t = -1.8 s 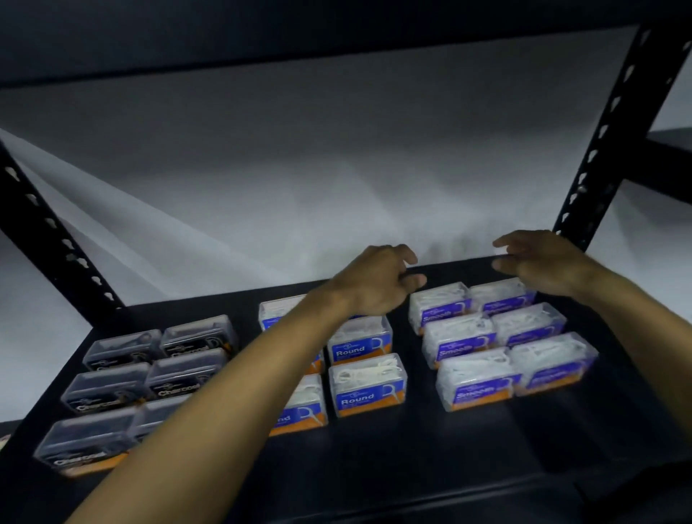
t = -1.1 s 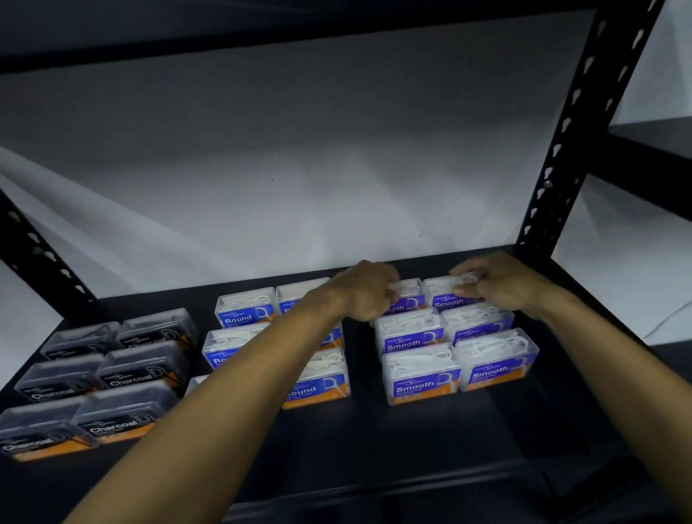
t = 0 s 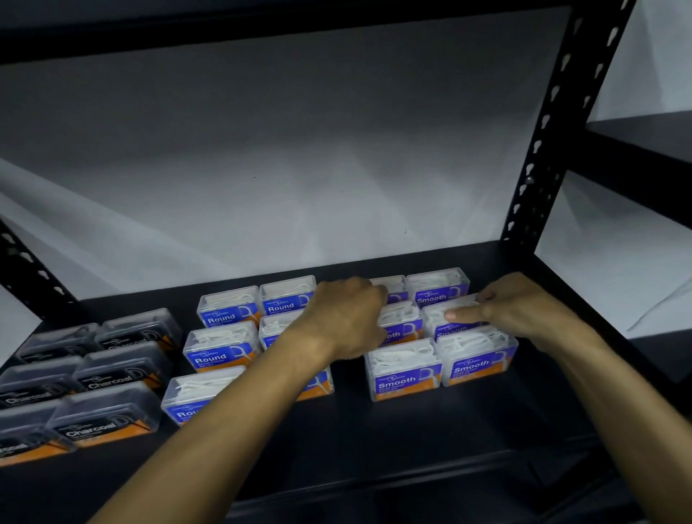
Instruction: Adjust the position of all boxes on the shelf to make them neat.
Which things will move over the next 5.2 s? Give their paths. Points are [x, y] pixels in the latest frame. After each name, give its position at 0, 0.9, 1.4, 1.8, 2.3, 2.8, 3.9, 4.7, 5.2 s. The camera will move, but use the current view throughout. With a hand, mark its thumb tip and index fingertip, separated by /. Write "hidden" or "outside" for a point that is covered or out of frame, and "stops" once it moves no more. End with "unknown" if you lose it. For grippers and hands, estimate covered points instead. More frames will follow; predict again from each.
purple Smooth floss box: [396, 323] [392, 317] [393, 316] [393, 316] [396, 310] [396, 310] [396, 310] [396, 310] [393, 303]
purple Smooth floss box: [455, 317] [448, 311] [448, 310] [448, 310] [450, 305] [450, 305] [450, 305] [450, 305] [450, 297]
purple Smooth floss box: [403, 370] [403, 370] [403, 370] [403, 370] [403, 370] [413, 359] [402, 336] [396, 337] [394, 338]
purple Smooth floss box: [477, 354] [477, 354] [477, 354] [477, 354] [477, 354] [477, 355] [458, 331] stops
left hand: [389, 329]/[385, 299] [387, 321]/[384, 284] [386, 320]/[384, 282] [386, 320]/[383, 282] [398, 297]/[392, 273] [388, 409]/[392, 354] [384, 385]/[385, 341] [403, 354]/[344, 264] [398, 348]/[349, 290]
right hand: [442, 321]/[467, 321] [437, 302]/[461, 308] [435, 298]/[458, 310] [434, 297]/[455, 307] [459, 283]/[486, 266] [457, 384]/[498, 319] [442, 355]/[481, 296] [454, 353]/[494, 272] [465, 353]/[460, 280]

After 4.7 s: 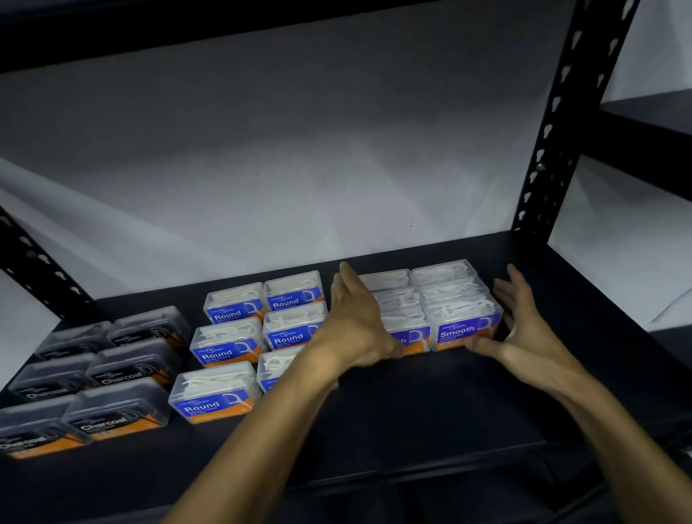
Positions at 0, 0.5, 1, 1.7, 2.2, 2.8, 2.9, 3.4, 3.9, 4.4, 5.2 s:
purple Smooth floss box: [394, 299] [395, 297] [396, 298] [399, 309] [400, 309] [373, 315] stops
purple Smooth floss box: [453, 291] [454, 290] [453, 290] [461, 301] [461, 302] [455, 302] stops
purple Smooth floss box: [401, 332] [401, 332] [403, 331] [410, 343] [411, 344] [391, 349] stops
purple Smooth floss box: [464, 322] [463, 322] [463, 320] [474, 333] [475, 335] [469, 334] stops
blue Round floss box: [235, 304] [235, 304] [235, 304] [235, 304] [235, 304] [235, 304] [235, 304] [240, 302] [231, 303] [225, 305] [183, 303]
blue Round floss box: [294, 291] [294, 291] [294, 291] [294, 291] [294, 291] [294, 291] [294, 291] [279, 294] [280, 294] [282, 295] [269, 290]
left hand: [407, 348]/[347, 259] [403, 343]/[354, 285] [406, 342]/[355, 285] [413, 355]/[362, 296] [416, 359]/[363, 296] [367, 296]/[314, 235] [314, 281]/[289, 245] [231, 309]/[234, 276] [226, 306]/[236, 292] [226, 308]/[238, 292] [221, 340]/[230, 306]
right hand: [460, 347]/[502, 264] [472, 347]/[467, 273] [464, 343]/[462, 272] [477, 357]/[470, 283] [475, 360]/[475, 282] [466, 305]/[473, 232] [423, 289]/[425, 241] [288, 285]/[283, 263] [291, 293]/[283, 276] [290, 295]/[281, 277] [284, 331]/[278, 296]

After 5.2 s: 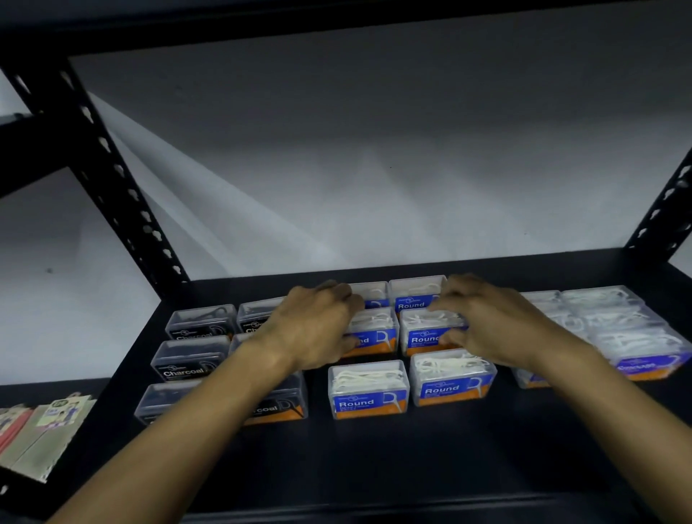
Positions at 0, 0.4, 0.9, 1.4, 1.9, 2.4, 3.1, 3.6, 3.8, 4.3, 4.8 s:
blue Round floss box: [431, 331] [427, 326] [426, 323] [425, 321] [430, 313] stops
blue Round floss box: [369, 389] [369, 389] [369, 389] [369, 389] [369, 389] [376, 377] [376, 349] [375, 344] [374, 344] [377, 344] [371, 345]
blue Round floss box: [452, 377] [452, 377] [452, 377] [452, 377] [452, 377] [447, 376] [438, 348] [434, 342] stops
left hand: [364, 335]/[365, 300] [362, 329]/[357, 299] [363, 325]/[358, 294] [363, 323]/[359, 289] [390, 364]/[368, 333] [346, 420]/[359, 368] [344, 397]/[357, 357] [347, 396]/[356, 349] [349, 396]/[356, 349] [362, 387]/[354, 311] [377, 361]/[326, 276]
right hand: [432, 332]/[418, 295] [428, 323]/[413, 289] [427, 319]/[415, 285] [425, 315]/[414, 283] [446, 334]/[446, 310] [445, 406]/[446, 354] [436, 371]/[454, 327] [429, 366]/[447, 322] [428, 365]/[446, 321] [423, 366]/[440, 313] [431, 353]/[458, 271]

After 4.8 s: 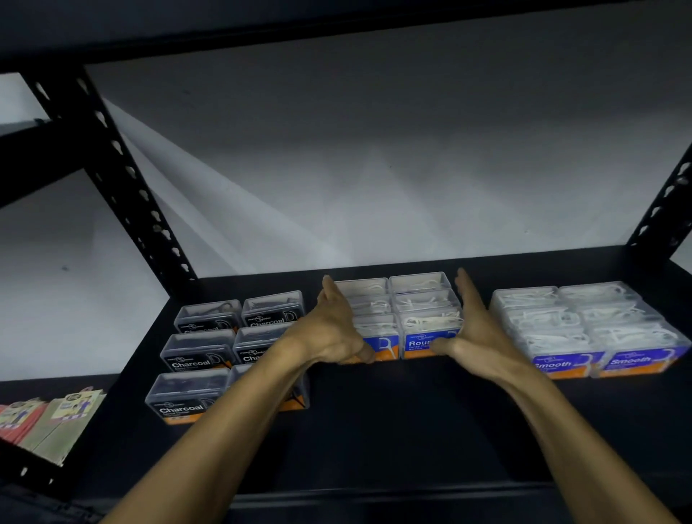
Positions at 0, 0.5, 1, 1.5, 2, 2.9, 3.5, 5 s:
blue Round floss box: [361, 287] [360, 287] [360, 289] [364, 299] stops
blue Round floss box: [418, 283] [418, 283] [418, 284] [425, 295] [428, 301] stops
blue Round floss box: [367, 306] [366, 305] [366, 307] [369, 319] stops
blue Round floss box: [425, 301] [424, 300] [425, 302] [429, 316] [431, 322] [440, 320] stops
blue Round floss box: [371, 339] [370, 338] [369, 339] [372, 353] [373, 360] [364, 361] stops
blue Round floss box: [431, 335] [431, 333] [431, 335] [437, 349] [439, 356] [449, 355] stops
left hand: [377, 354]/[327, 273] [374, 349]/[336, 298] [375, 353]/[340, 300] [378, 365]/[345, 307] [381, 374]/[345, 312] [383, 367]/[323, 273] [251, 290]/[237, 257] [197, 316]/[226, 278]
right hand: [429, 347]/[456, 268] [430, 347]/[431, 282] [430, 349]/[436, 285] [433, 363]/[442, 294] [437, 372]/[446, 305] [433, 371]/[471, 277] [342, 353]/[329, 274] [277, 307]/[275, 276]

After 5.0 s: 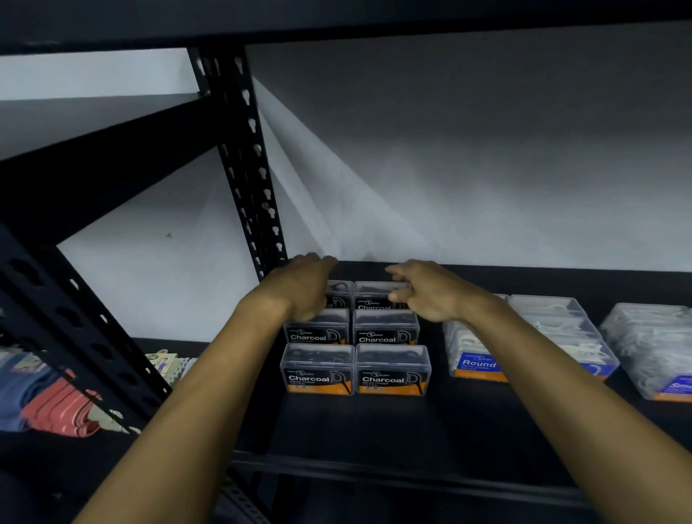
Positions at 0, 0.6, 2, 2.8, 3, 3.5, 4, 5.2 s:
black Charcoal floss box: [320, 326] [325, 325] [323, 321] [319, 308] [319, 308] [319, 308] [319, 308] [323, 304]
black Charcoal floss box: [386, 327] [383, 327] [380, 321] [379, 313] [379, 313] [379, 313] [379, 313] [377, 306]
black Charcoal floss box: [318, 370] [318, 370] [318, 370] [321, 353] [322, 343] [321, 339] stops
black Charcoal floss box: [393, 371] [393, 371] [393, 371] [385, 361] [383, 355] [382, 344] stops
left hand: [314, 292]/[338, 260] [313, 322]/[328, 296] [315, 307]/[324, 281] [301, 387]/[322, 335] [303, 374]/[319, 326] [306, 366]/[319, 323] [312, 366]/[321, 322] [316, 347]/[315, 288]
right hand: [389, 294]/[383, 264] [387, 331]/[377, 302] [384, 321]/[383, 293] [394, 380]/[398, 346] [391, 374]/[395, 341] [391, 364]/[394, 331] [388, 361]/[394, 327] [380, 352]/[389, 296]

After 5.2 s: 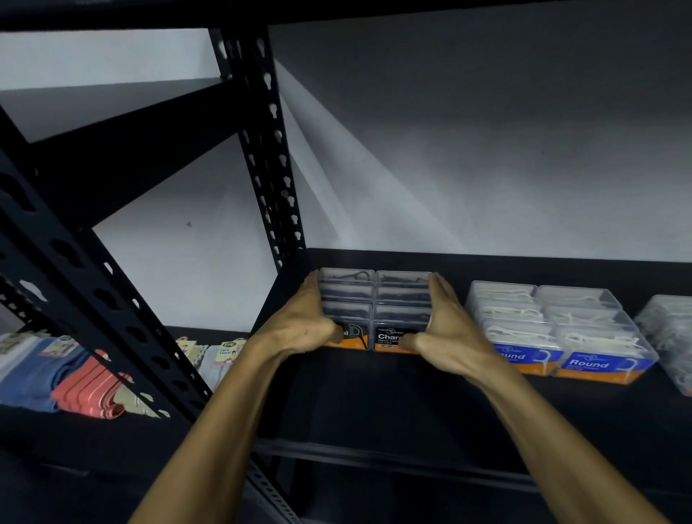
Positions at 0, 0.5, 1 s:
right hand: [404, 342]/[412, 286] [397, 342]/[431, 272] [401, 346]/[436, 274]

